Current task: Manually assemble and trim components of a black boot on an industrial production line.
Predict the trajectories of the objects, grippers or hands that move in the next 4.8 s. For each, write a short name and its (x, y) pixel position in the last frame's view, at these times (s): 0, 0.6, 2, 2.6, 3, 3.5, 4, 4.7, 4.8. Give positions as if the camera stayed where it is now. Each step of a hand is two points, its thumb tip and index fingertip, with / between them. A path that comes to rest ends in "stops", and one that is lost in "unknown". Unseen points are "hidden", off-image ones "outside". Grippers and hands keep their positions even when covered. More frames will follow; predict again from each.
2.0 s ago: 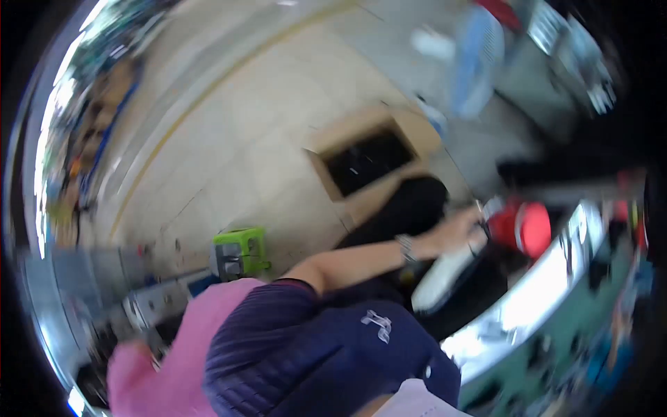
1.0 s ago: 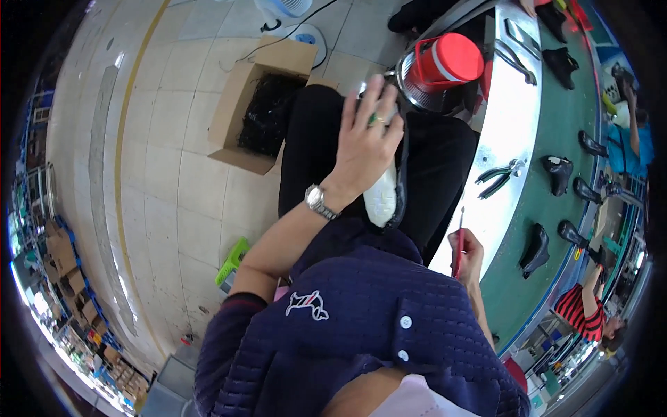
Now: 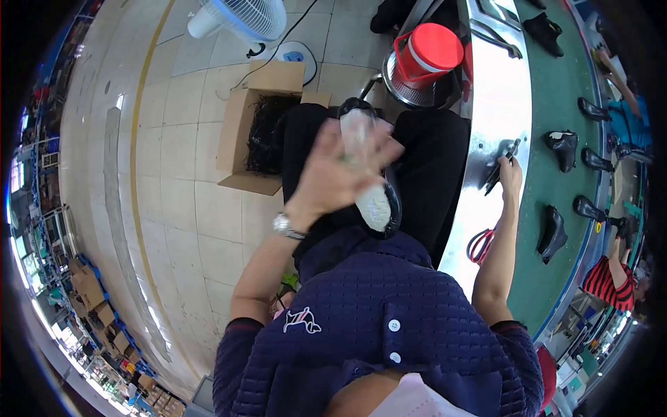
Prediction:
black boot with white insole: (370, 169) (416, 112) (400, 118) (396, 117) (395, 115) (399, 110) (401, 106) (407, 122) (386, 137)
green-handled lasting pliers: (502, 165) (498, 150) (472, 100) (460, 96) (446, 83) (425, 78) (387, 81) (391, 70) (358, 99)
left hand: (369, 170)/(370, 132) (436, 89)/(418, 87) (405, 138)/(418, 106) (406, 130)/(412, 111) (408, 134)/(415, 106) (390, 120)/(391, 90) (388, 129)/(386, 89) (369, 146)/(342, 73) (374, 166)/(328, 101)
right hand: (501, 159)/(507, 159) (473, 163)/(474, 136) (452, 125)/(461, 94) (449, 125)/(459, 93) (444, 125)/(452, 87) (434, 125)/(439, 81) (416, 129)/(414, 84) (454, 121)/(459, 91) (445, 148)/(449, 120)

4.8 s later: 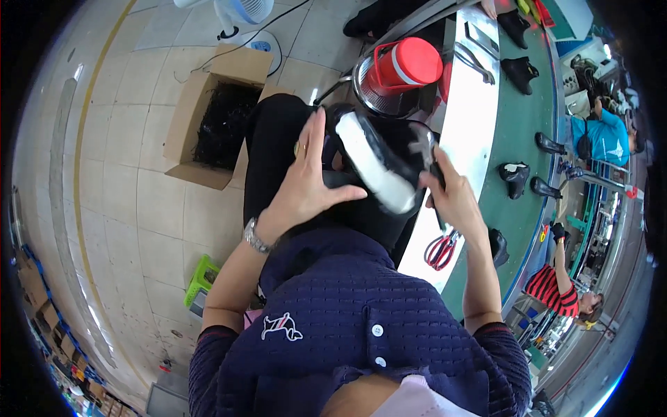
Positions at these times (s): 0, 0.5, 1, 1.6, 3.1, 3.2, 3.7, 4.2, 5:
black boot with white insole: (375, 162) (340, 167) (347, 165) (342, 171) hidden (349, 165) stops
green-handled lasting pliers: (430, 162) (351, 184) (354, 193) (336, 124) (342, 208) (345, 210) (330, 191) (324, 183) (312, 251)
left hand: (357, 188)/(323, 114) (310, 176)/(307, 180) (322, 173)/(331, 153) (344, 153)/(338, 124) unknown
right hand: (425, 177)/(431, 150) (373, 203)/(357, 161) (376, 213)/(343, 176) (372, 140)/(352, 90) (388, 208)/(328, 203) (392, 210)/(336, 201) (366, 202)/(329, 169) (357, 199)/(326, 162) (357, 236)/(301, 235)

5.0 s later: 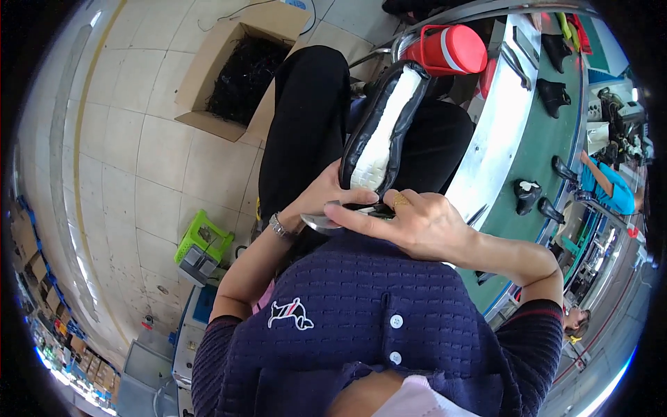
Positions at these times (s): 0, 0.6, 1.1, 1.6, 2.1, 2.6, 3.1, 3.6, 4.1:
black boot with white insole: (384, 136) (382, 129) (380, 133) (384, 134) (382, 134) (378, 130) (408, 109) (394, 141) (389, 164)
green-handled lasting pliers: (349, 217) (424, 137) (412, 145) (415, 181) (443, 121) (425, 98) (480, 160) (480, 175) (480, 175)
left hand: (375, 198)/(372, 166) (375, 201)/(373, 177) (383, 200)/(382, 173) (388, 193)/(388, 166) (389, 149)/(378, 115) (392, 123)/(387, 107) (394, 171)/(385, 64) (375, 189)/(385, 97) (402, 153)/(389, 132)
right hand: (391, 209)/(337, 197) (422, 166)/(428, 116) (419, 178)/(419, 127) (415, 200)/(421, 156) (429, 153)/(438, 102) (424, 126)/(429, 81) (460, 166)/(487, 150) (445, 171)/(460, 142) (398, 186)/(404, 127)

